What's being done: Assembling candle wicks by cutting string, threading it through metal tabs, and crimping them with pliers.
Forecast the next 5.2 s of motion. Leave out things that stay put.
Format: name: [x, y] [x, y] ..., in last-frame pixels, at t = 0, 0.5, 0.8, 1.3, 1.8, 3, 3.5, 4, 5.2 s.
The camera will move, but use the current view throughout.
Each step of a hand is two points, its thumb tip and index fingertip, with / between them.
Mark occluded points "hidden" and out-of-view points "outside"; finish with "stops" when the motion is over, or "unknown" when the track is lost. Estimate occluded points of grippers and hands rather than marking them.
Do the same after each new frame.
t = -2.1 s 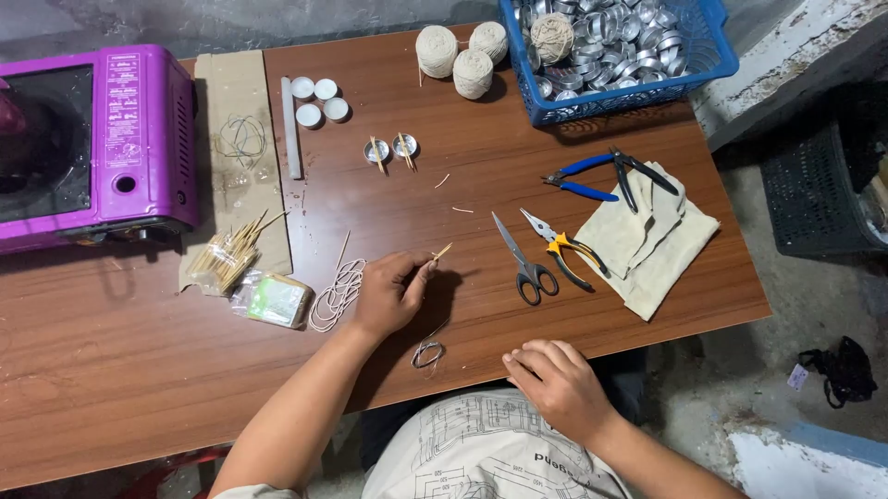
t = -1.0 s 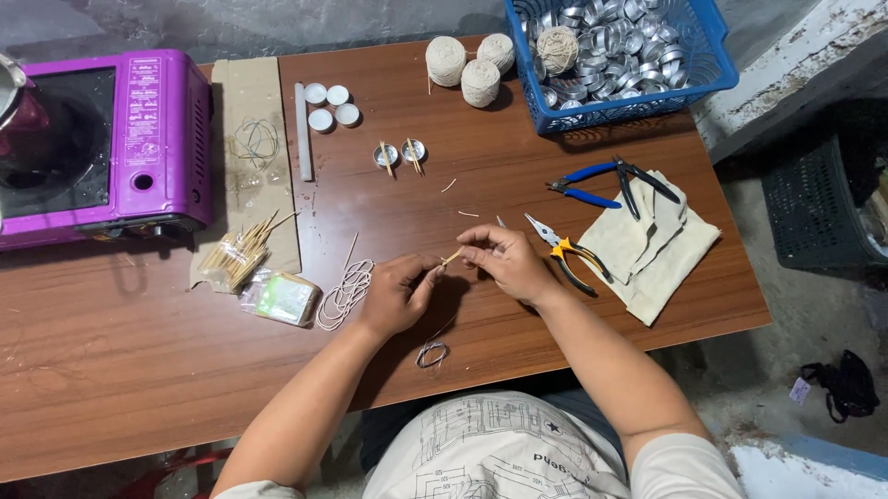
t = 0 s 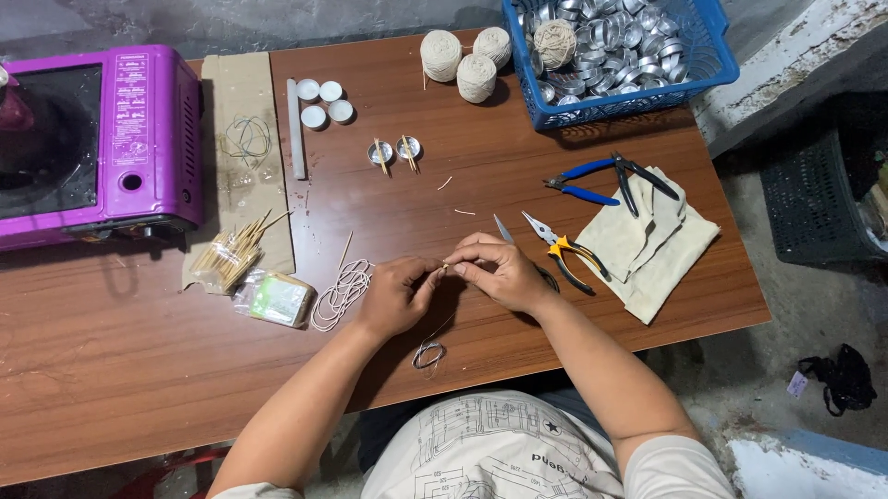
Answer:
black-handled scissors: [508, 240] [508, 240] [508, 240] [508, 240] [508, 240] [508, 240] [508, 240] [508, 240] [536, 263]
right hand: [454, 269]/[447, 263] [449, 268]/[444, 248] [455, 266]/[451, 240] [457, 267]/[453, 250] [456, 269]/[455, 256] [454, 264]/[451, 258] [458, 269]/[457, 265] [460, 276]/[459, 273] [566, 270]/[569, 226]

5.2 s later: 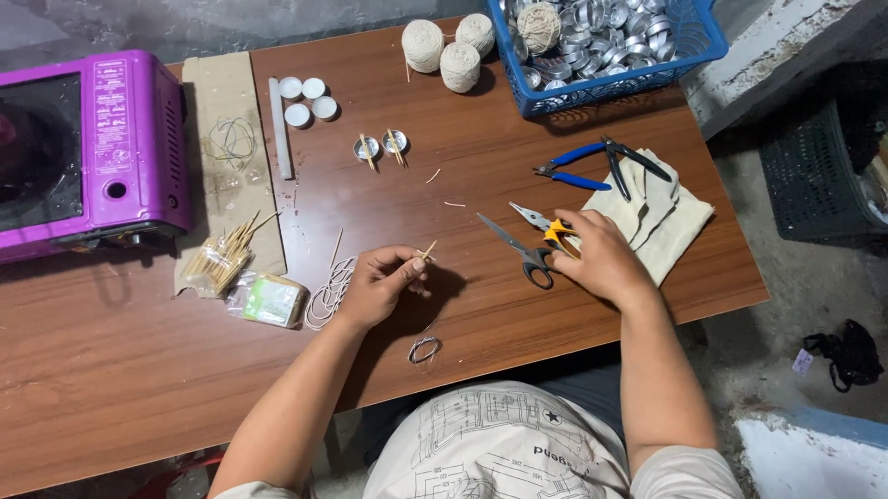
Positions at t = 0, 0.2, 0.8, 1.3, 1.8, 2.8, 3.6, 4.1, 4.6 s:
yellow-handled needle-nose pliers: [555, 230] [567, 225] [477, 295] [467, 297] [468, 296] [468, 296] [472, 282] [472, 278] [460, 282]
left hand: [425, 264]/[428, 265] [424, 263]/[427, 265] [419, 258]/[423, 260] [425, 257]/[429, 261] [426, 260]/[431, 264] [418, 260]/[418, 255] [433, 277]/[441, 274] [441, 271]/[432, 262] [436, 277]/[426, 268]
right hand: [558, 258]/[559, 215] [581, 243]/[563, 212] [488, 303]/[472, 311] [480, 307]/[467, 319] [472, 301]/[463, 321] [476, 300]/[473, 327] [466, 294]/[470, 276] [464, 294]/[472, 270] [451, 295]/[456, 271]

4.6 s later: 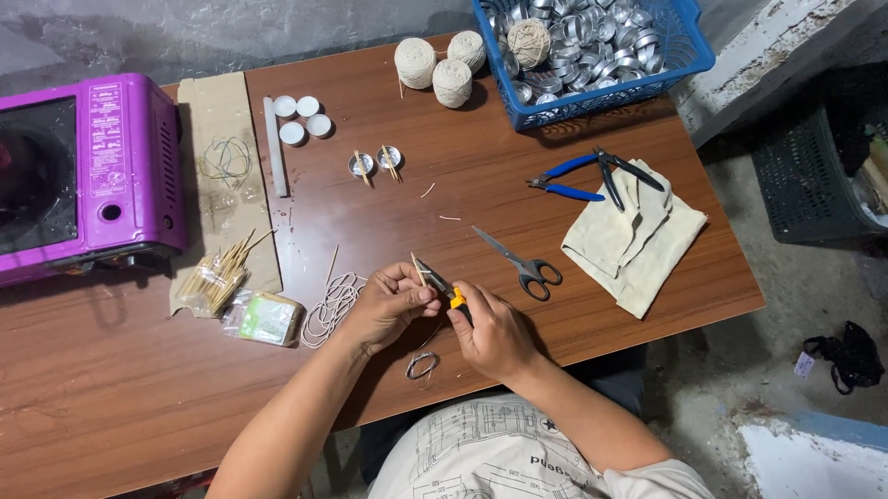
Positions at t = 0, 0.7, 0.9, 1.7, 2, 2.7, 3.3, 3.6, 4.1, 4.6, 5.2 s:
yellow-handled needle-nose pliers: [455, 297] [456, 302] [456, 305] [452, 302] [459, 295] [457, 295] [453, 297] [453, 299] [466, 304] [532, 239] [532, 239]
left hand: [431, 291]/[422, 282] [406, 276]/[408, 279] [399, 266]/[400, 272] [423, 292]/[412, 281] [436, 292]/[422, 273] [435, 288]/[432, 283] [438, 285]/[432, 278] [421, 279]/[418, 272] [399, 267]/[404, 273] [399, 267]/[404, 273] [411, 276]/[419, 282]
right hand: [446, 309]/[451, 285] [465, 312]/[457, 303] [468, 311]/[454, 313] [452, 311]/[449, 297] [452, 304]/[455, 284] [451, 309]/[455, 283] [456, 304]/[452, 291] [461, 304]/[458, 333] [471, 306]/[454, 313] [525, 250]/[533, 221] [513, 254]/[515, 231]

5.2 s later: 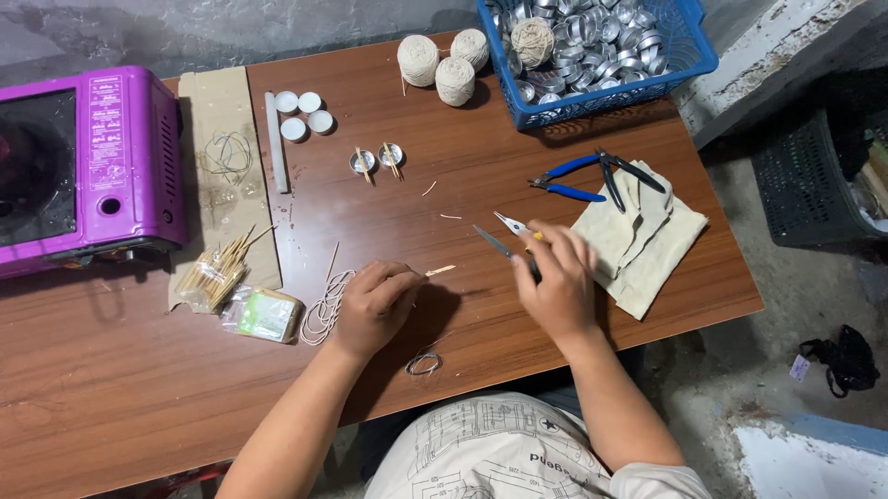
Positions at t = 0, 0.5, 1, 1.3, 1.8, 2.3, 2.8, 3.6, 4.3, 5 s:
pair of toothpicks with wick: [437, 272] [452, 287] [453, 290] [452, 293] [450, 295] [452, 292] [456, 294] [451, 278] [446, 271] [445, 270]
left hand: [414, 276]/[421, 281] [447, 299]/[444, 298] [447, 301]/[442, 300] [445, 303]/[441, 303] [441, 304]/[438, 303] [442, 301]/[442, 299] [442, 297]/[445, 294] [437, 285]/[436, 281] stops
right hand: [516, 255]/[518, 231] [461, 284]/[457, 278] [463, 284]/[459, 280] [462, 288]/[459, 288] [465, 287]/[458, 293] [464, 293]/[459, 294] [464, 292]/[461, 293] [505, 247]/[498, 240] [527, 93]/[525, 72] [576, 55]/[553, 54]

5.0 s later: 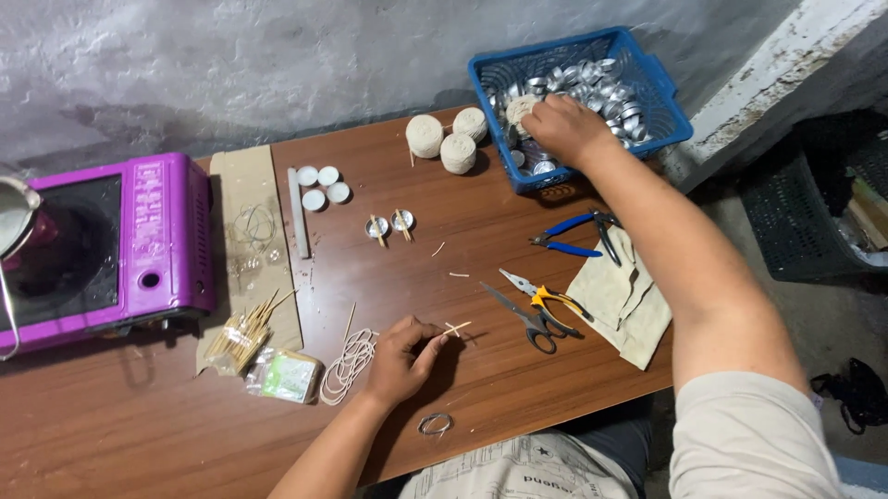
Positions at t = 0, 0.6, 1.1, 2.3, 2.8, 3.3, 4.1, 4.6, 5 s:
pair of toothpicks with wick: [454, 328] [446, 322] [417, 305] [404, 301] [428, 217] stops
aluminium tealight cup: hidden [450, 175] [423, 210] stops
left hand: [445, 338]/[443, 335] [436, 330]/[435, 325] [411, 316]/[410, 313] [412, 315]/[415, 313] [419, 325]/[422, 323] [424, 329]/[425, 327] [308, 301]/[316, 307] [404, 376]/[398, 365] [352, 327]/[345, 325]
right hand: [562, 126]/[542, 127] [445, 192]/[460, 159] [424, 226]/[423, 200] [403, 312]/[403, 307] [431, 233]/[434, 221] [426, 226]/[437, 218] [443, 309]/[441, 299] [434, 326]/[430, 323] [434, 328]/[431, 327]

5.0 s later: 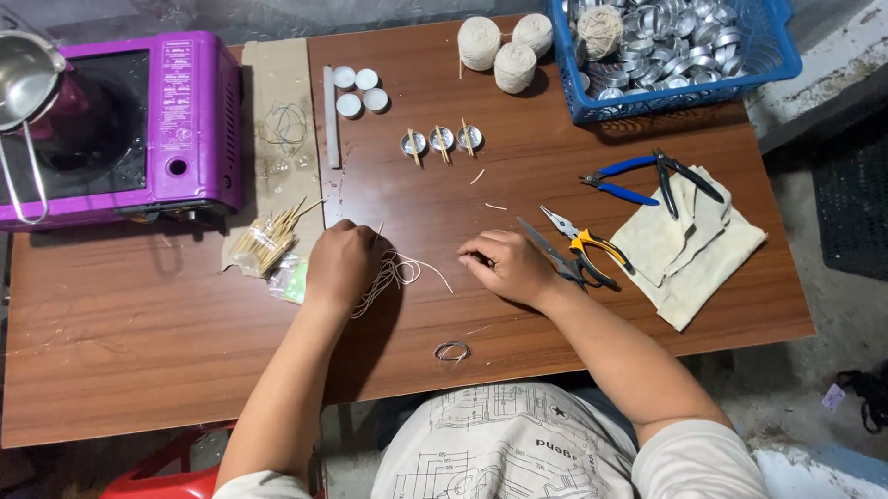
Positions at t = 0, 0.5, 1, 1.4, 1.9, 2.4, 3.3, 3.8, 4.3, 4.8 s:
pair of wooden toothpicks: hidden hidden hidden [366, 195] [483, 225] [480, 224] [456, 211] [464, 220] [483, 237] [482, 235]
short piece of white wick string: [495, 207] [495, 207] [495, 207] [495, 207] [495, 207] [495, 207] [495, 207] [493, 206] [490, 224] [488, 222]
left hand: [377, 246]/[371, 244] [307, 207]/[309, 197] [295, 211]/[296, 213] [367, 206]/[368, 197] [488, 236]/[490, 231] [481, 236]/[487, 230] [452, 224]/[458, 218] [460, 232]/[464, 228] [478, 249]/[479, 245] [477, 251]/[480, 249]
right hand: [464, 257]/[461, 255] [464, 259]/[461, 255] [464, 258]/[461, 254] [465, 254]/[462, 251] [490, 221]/[482, 222] [479, 221]/[474, 230] [504, 206]/[506, 198] [497, 209]/[500, 209] [496, 216]/[489, 218] [498, 220]/[488, 212]

